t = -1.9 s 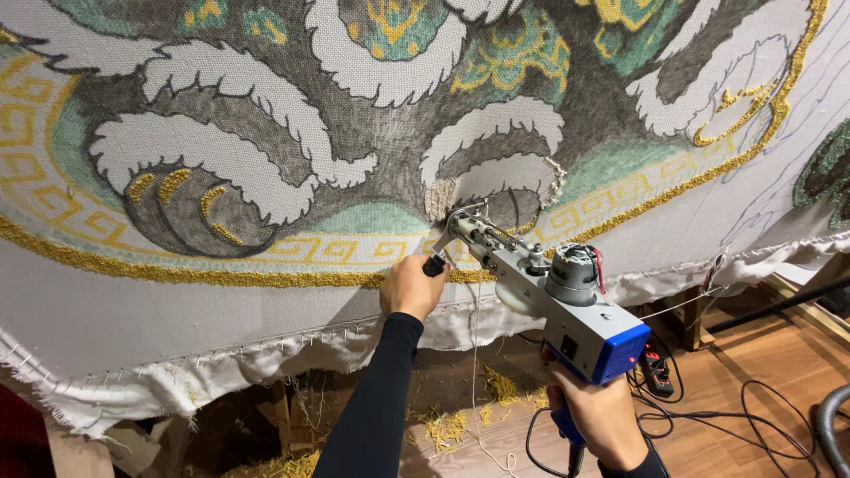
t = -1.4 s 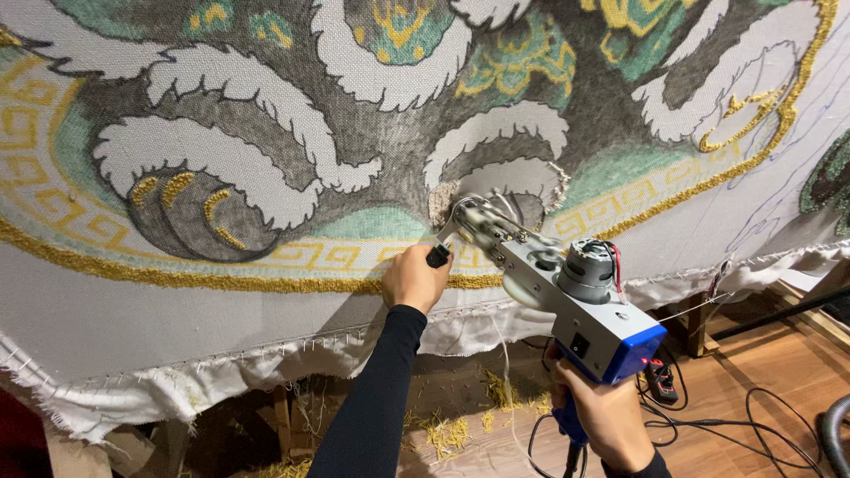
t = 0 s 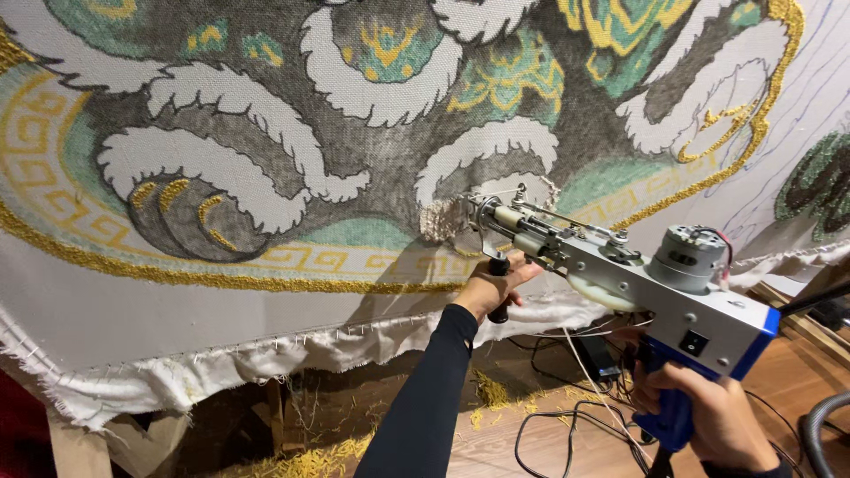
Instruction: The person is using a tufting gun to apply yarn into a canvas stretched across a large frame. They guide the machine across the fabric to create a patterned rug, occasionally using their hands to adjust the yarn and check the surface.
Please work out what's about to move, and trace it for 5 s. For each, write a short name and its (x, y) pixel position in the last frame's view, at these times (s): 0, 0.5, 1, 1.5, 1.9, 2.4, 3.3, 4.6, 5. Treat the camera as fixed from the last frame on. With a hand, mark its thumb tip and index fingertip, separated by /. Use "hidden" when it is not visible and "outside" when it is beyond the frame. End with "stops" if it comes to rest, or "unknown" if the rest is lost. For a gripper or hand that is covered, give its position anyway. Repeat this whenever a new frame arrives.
grey and blue tufting gun: (644, 292) (672, 304) (719, 265) (726, 232) (713, 238) (704, 249) (687, 253) (636, 301) (628, 298)
cream yarn strand: (580, 361) (616, 385) (616, 358) (662, 361) (652, 350) (553, 270) (529, 385) (488, 378) (489, 372)
left hand: (535, 269)/(525, 255) (554, 295)/(556, 290) (575, 274)/(587, 282) (566, 257)/(579, 258) (556, 254)/(563, 257) (539, 247)/(547, 246) (545, 263)/(549, 257) (514, 295)/(525, 297) (512, 291)/(521, 294)
right hand: (664, 370)/(656, 380) (708, 387)/(690, 380) (742, 359)/(672, 342) (684, 375)/(650, 358) (693, 324)/(659, 310) (691, 290)/(650, 281) (757, 307)/(702, 329) (647, 346)/(641, 356) (636, 342)/(634, 353)

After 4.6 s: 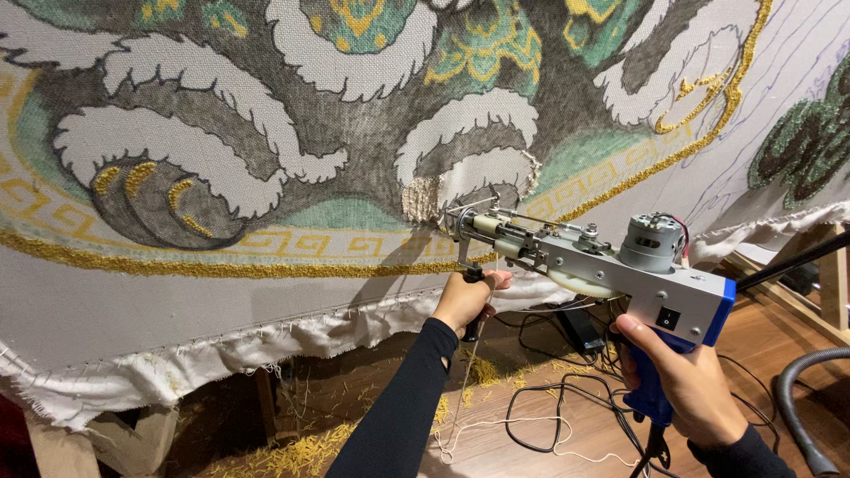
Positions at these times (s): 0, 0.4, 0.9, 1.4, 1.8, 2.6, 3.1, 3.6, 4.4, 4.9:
grey and blue tufting gun: (618, 279) (609, 276) (602, 273) (570, 269) (555, 275) (538, 282) (529, 279) (531, 278) (539, 266) (542, 261)
cream yarn strand: (469, 365) (468, 357) (461, 352) (450, 346) (430, 349) (450, 340) stops
left hand: (495, 278)/(506, 279) (493, 274)/(502, 276) (491, 265)/(494, 270) (472, 256)/(471, 261) (452, 262)/(457, 273) (430, 252)/(421, 268) (412, 244)/(402, 248) (413, 242)/(407, 245) (418, 236)/(406, 234) (418, 229)/(406, 228)
right hand: (629, 324)/(623, 334) (619, 321)/(617, 331) (607, 318)/(608, 325) (574, 316)/(578, 320) (554, 325)/(559, 328) (526, 337)/(531, 346) (513, 333)/(514, 338) (514, 327)/(518, 341) (520, 316)/(526, 329) (522, 311)/(527, 321)

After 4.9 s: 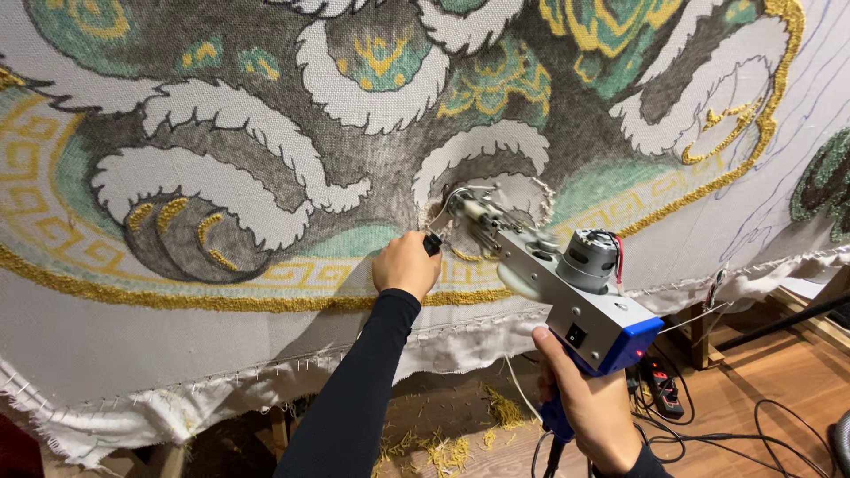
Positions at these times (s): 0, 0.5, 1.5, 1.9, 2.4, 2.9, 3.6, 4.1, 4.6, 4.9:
grey and blue tufting gun: (562, 288) (608, 276) (694, 290) (644, 293) (641, 293) (626, 293) (594, 302) (561, 304) (567, 297) (572, 290)
cream yarn strand: (511, 372) (516, 367) (549, 394) (525, 384) (520, 385) (515, 381) (497, 377) (510, 376) stops
left hand: (438, 255)/(427, 254) (499, 259)/(496, 258) (547, 288)/(558, 287) (524, 302)/(534, 307) (523, 306)/(530, 313) (517, 296)/(513, 311) (495, 289)/(486, 305) (450, 279)/(436, 296) (452, 267)/(437, 274) (453, 259)/(437, 273)
right hand: (542, 338)/(547, 349) (611, 333)/(605, 332) (720, 347)/(719, 372) (672, 350)/(650, 356) (668, 350)/(647, 363) (644, 345)/(625, 358) (596, 351)/(601, 363) (554, 354)/(559, 365) (555, 343)/(560, 361) (559, 336)/(564, 357)

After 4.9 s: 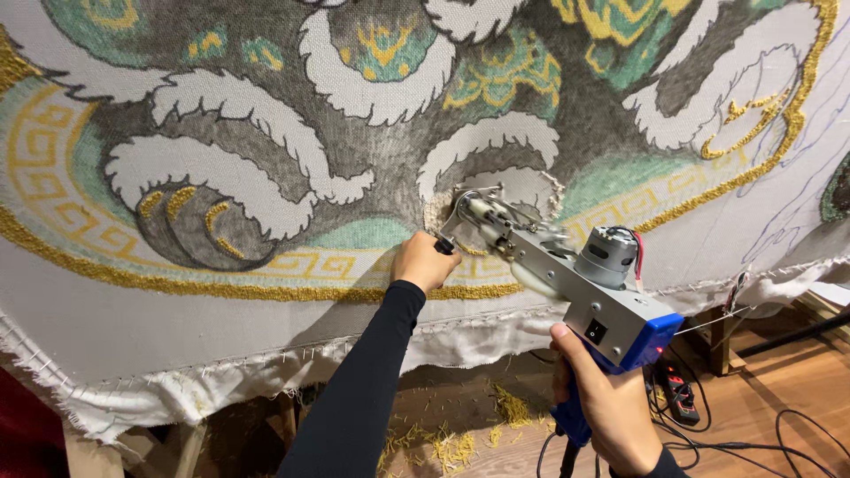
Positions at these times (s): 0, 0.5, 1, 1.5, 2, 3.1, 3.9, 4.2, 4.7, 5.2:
grey and blue tufting gun: (575, 287) (589, 279) (651, 290) (709, 300) (657, 309) (629, 304) (663, 301) (657, 301) (645, 298) (624, 300)
cream yarn strand: (498, 369) (498, 369) (526, 371) (552, 391) (536, 392) (512, 378) (540, 390) (537, 387) (530, 385) (512, 375)
left hand: (458, 255)/(442, 268) (467, 241)/(451, 259) (535, 265)/(524, 249) (557, 278)/(556, 286) (527, 303)/(538, 301) (514, 294)/(514, 297) (530, 295)/(532, 303) (526, 295)/(526, 306) (520, 293)/(521, 300) (506, 292)/(509, 297)
right hand: (557, 332)/(562, 354) (570, 329)/(575, 342) (661, 348)/(656, 356) (732, 366)/(710, 371) (681, 372)/(656, 377) (641, 360)/(620, 371) (690, 361)/(662, 370) (673, 349)/(656, 365) (668, 352)/(639, 362) (630, 354)/(617, 367)

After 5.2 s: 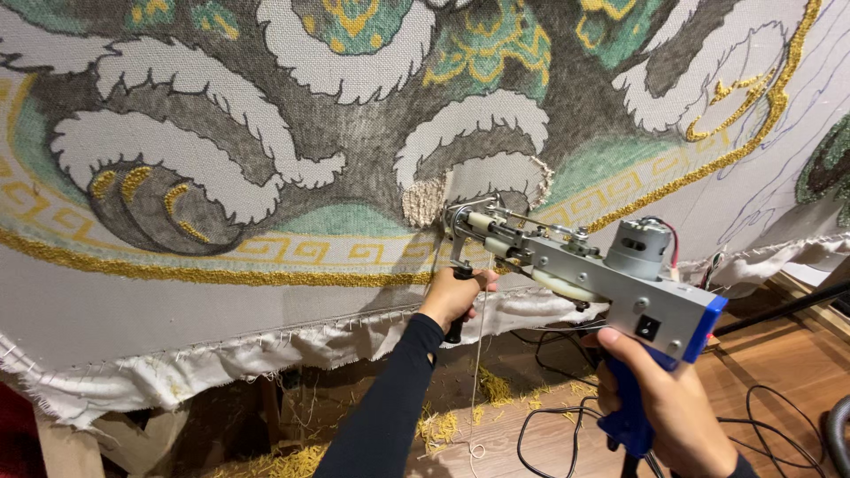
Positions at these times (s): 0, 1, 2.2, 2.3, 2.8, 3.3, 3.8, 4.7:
grey and blue tufting gun: (606, 281) (554, 285) (558, 272) (560, 271) (569, 267) (647, 270) (710, 276) (656, 284)
cream yarn strand: (477, 361) (481, 364) (481, 364) (481, 364) (481, 364) (565, 387) (633, 427) (564, 398)
left hand: (488, 274)/(491, 280) (444, 262)/(430, 273) (440, 241)/(429, 253) (440, 239)/(428, 249) (446, 232)/(436, 242) (528, 252)/(521, 244) (550, 274)/(556, 276) (536, 284)/(534, 296)
right hand: (609, 336)/(596, 349) (532, 336)/(538, 347) (533, 321)/(534, 337) (533, 320)/(534, 337) (542, 317)/(540, 332) (662, 336)/(655, 351) (744, 347)/(700, 346) (680, 347)/(680, 366)

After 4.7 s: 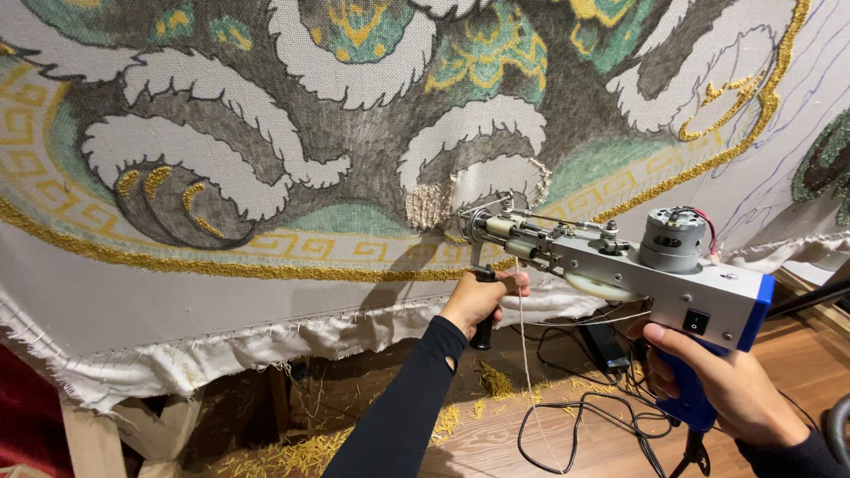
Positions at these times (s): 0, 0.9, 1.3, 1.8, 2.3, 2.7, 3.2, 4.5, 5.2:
grey and blue tufting gun: (635, 275) (610, 273) (609, 273) (599, 271) (556, 275) (522, 289) (523, 289) (528, 276) (577, 273)
cream yarn strand: (526, 364) (506, 355) (507, 351) (501, 349) (499, 344) (473, 345) stops
left hand: (524, 276)/(523, 289) (502, 273)/(507, 277) (501, 271)/(507, 274) (497, 265)/(495, 273) (473, 258)/(454, 278) (428, 251)/(413, 257) (406, 242)/(400, 239) (408, 221)/(403, 216) (476, 245)/(463, 245)
right hand: (655, 334)/(656, 352) (626, 325)/(624, 340) (624, 324)/(607, 336) (605, 318)/(603, 335) (545, 327)/(550, 332) (517, 354)/(523, 330) (503, 353)/(507, 355) (502, 337)/(502, 341) (553, 337)/(561, 349)

